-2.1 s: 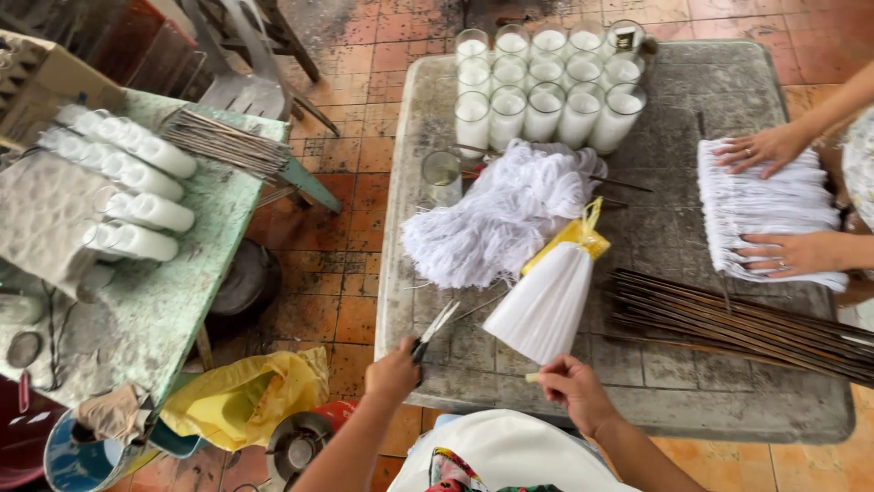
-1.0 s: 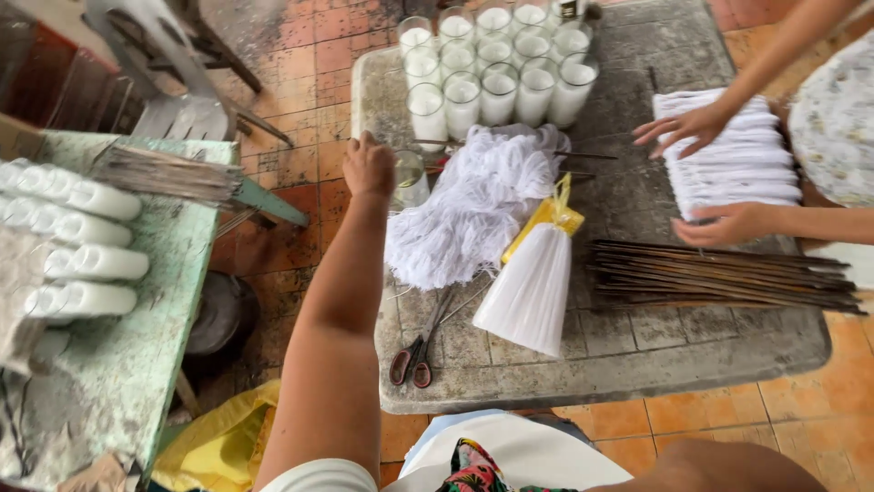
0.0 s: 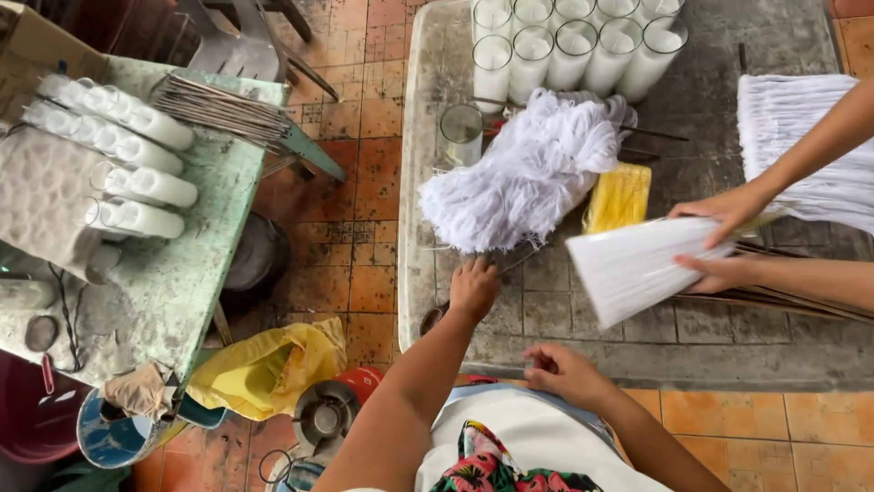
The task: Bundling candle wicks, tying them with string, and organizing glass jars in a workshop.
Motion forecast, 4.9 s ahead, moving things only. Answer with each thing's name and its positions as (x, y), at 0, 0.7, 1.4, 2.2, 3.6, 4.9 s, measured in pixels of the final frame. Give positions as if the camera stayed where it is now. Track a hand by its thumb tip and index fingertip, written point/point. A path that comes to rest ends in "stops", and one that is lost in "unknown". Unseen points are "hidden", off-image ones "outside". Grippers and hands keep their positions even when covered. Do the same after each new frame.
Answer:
yellow plastic twine bundle: (619, 198) (621, 196) (549, 246) (544, 278) (560, 308) (590, 300)
thin silver metal rod: (516, 262) (496, 284) (490, 298) (483, 313) stops
left hand: (490, 278)/(491, 274) (484, 324)/(478, 325) (530, 231)/(517, 218) (462, 200)/(474, 190) (534, 273)/(536, 260) (520, 302)/(520, 276)
right hand: (526, 370)/(522, 358) (585, 224)/(642, 185) (600, 258)/(566, 248) (552, 300)/(555, 284) (561, 311)/(550, 313) (587, 273)/(609, 250)

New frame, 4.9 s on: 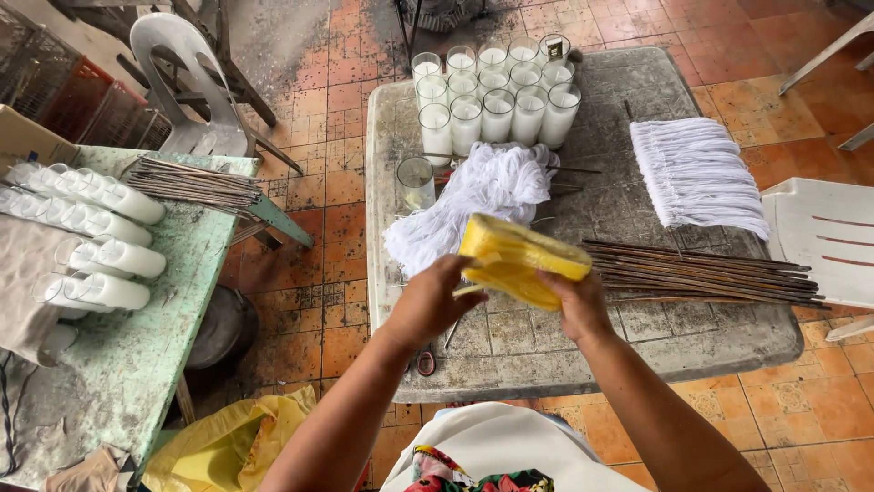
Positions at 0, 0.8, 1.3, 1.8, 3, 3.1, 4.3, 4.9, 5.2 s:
yellow plastic twine bundle: (523, 260) (488, 294) (534, 263) (596, 205) (564, 180) (568, 192) (516, 242) (507, 266) (511, 278)
left hand: (478, 295)/(475, 274) (443, 203)/(449, 210) (468, 281)/(439, 210) (467, 294)/(469, 306) (524, 246)/(527, 263) (513, 267)/(517, 283) (507, 252)/(506, 247) (496, 274)/(497, 272) (498, 288)/(493, 272)
right hand: (530, 264)/(546, 247) (509, 312)/(532, 243) (545, 259)/(566, 243) (621, 207)/(608, 209) (582, 189)/(599, 174) (581, 208)/(561, 198) (521, 250)/(538, 253) (506, 273)/(533, 270) (506, 285)/(536, 283)

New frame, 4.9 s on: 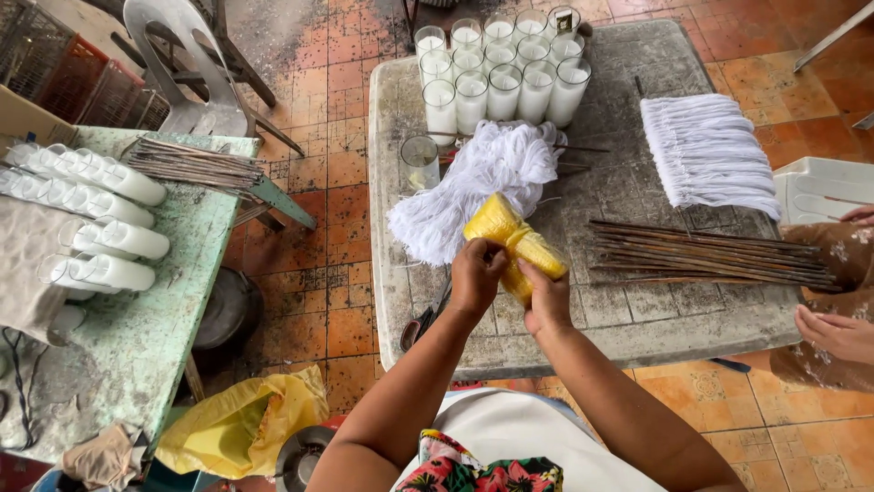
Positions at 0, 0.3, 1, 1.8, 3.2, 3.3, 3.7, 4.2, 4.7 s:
yellow plastic twine bundle: (515, 246) (519, 258) (502, 260) (539, 324) (740, 424) (818, 471) outside outside outside
dark-handled scissors: (423, 321) (423, 321) (423, 321) (427, 319) (730, 404) (851, 447) outside outside outside
thin silver metal rod: hidden hidden hidden (484, 278) (775, 368) outside outside outside outside
left hand: (504, 254)/(505, 251) (506, 268)/(500, 252) (491, 265)/(485, 263) (477, 310)/(466, 310) (684, 372)/(683, 369) (789, 406)/(785, 405) outside outside outside
right hand: (515, 252)/(542, 250) (515, 265)/(545, 263) (500, 266)/(527, 263) (538, 325)/(566, 332) (769, 455)/(744, 425) outside/(820, 477) outside outside outside

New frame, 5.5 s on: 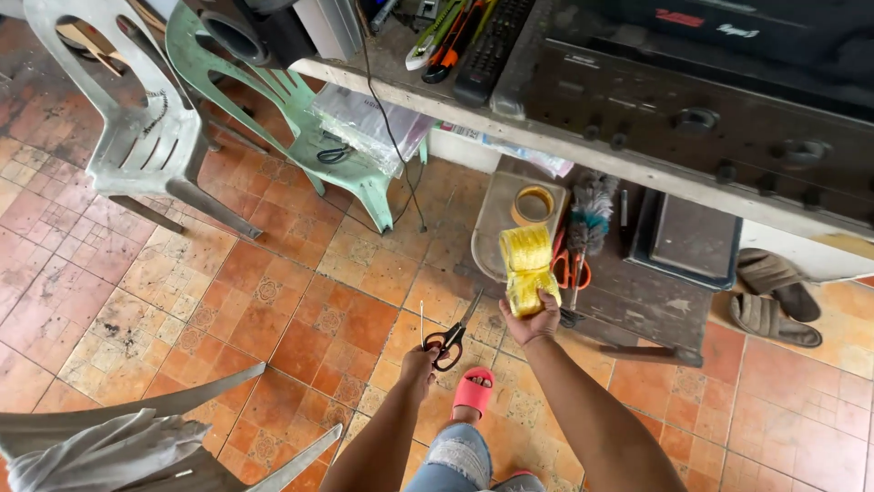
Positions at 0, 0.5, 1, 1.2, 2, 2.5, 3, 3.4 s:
yellow plastic twine bundle: (529, 269) (522, 264) (537, 248) (532, 249) (653, 474) outside outside outside
dark-handled scissors: (452, 339) (462, 332) (573, 310) (573, 310) (573, 310) (573, 310) hidden hidden
thin silver metal rod: (421, 323) (431, 307) (461, 273) (489, 275) hidden hidden hidden hidden
left hand: (437, 348)/(438, 346) (447, 332)/(449, 329) (469, 293)/(472, 293) (487, 291)/(489, 298) (489, 358)/(498, 351) outside outside outside
right hand: (541, 291)/(528, 277) (535, 282)/(526, 269) (551, 270)/(536, 254) (548, 269)/(535, 255) (662, 479)/(658, 486) outside outside outside

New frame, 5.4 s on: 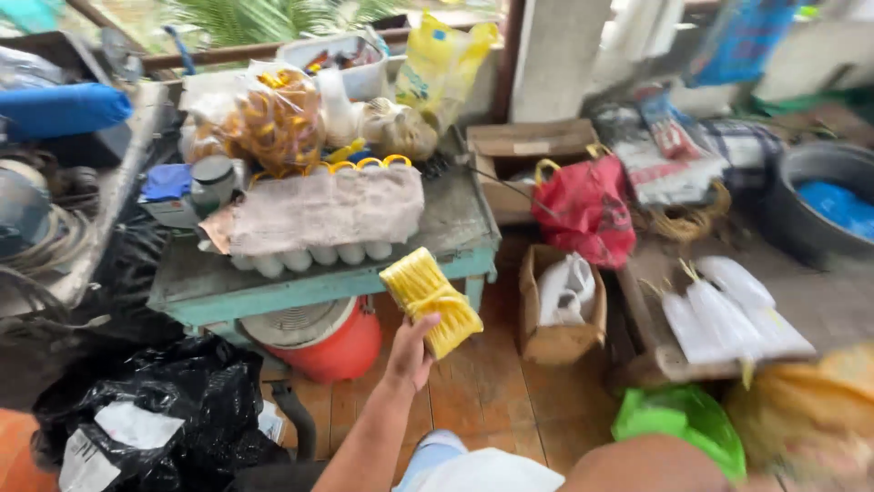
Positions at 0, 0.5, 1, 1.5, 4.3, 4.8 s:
yellow plastic twine bundle: (430, 301) (370, 175) (347, 40) (317, 39) hidden hidden
left hand: (441, 307)/(429, 297) (369, 188)/(354, 184) (348, 56)/(340, 50) (411, 53)/(403, 43) unknown
right hand: outside/(466, 476) (385, 196)/(397, 182) (387, 137)/(401, 131) (475, 228)/(481, 226) outside unknown

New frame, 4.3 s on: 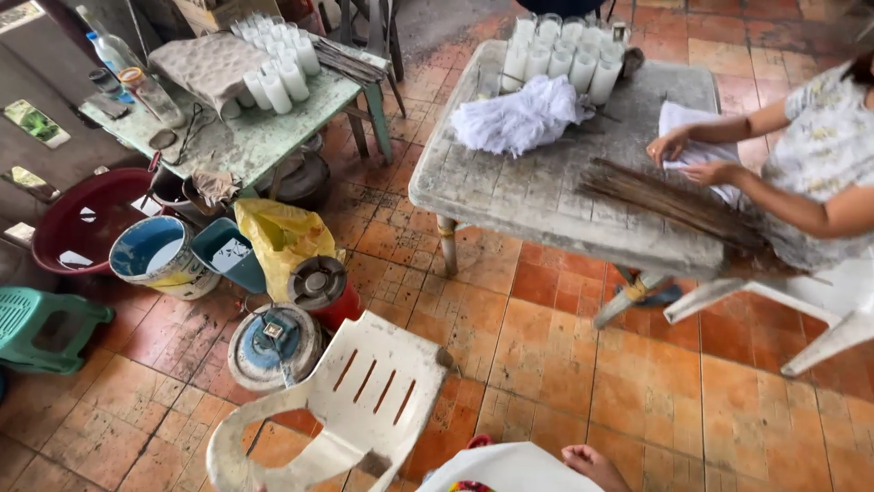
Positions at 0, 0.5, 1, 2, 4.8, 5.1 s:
right hand: (563, 450)/(561, 454) (539, 301)/(539, 290) (507, 127)/(517, 102) unknown

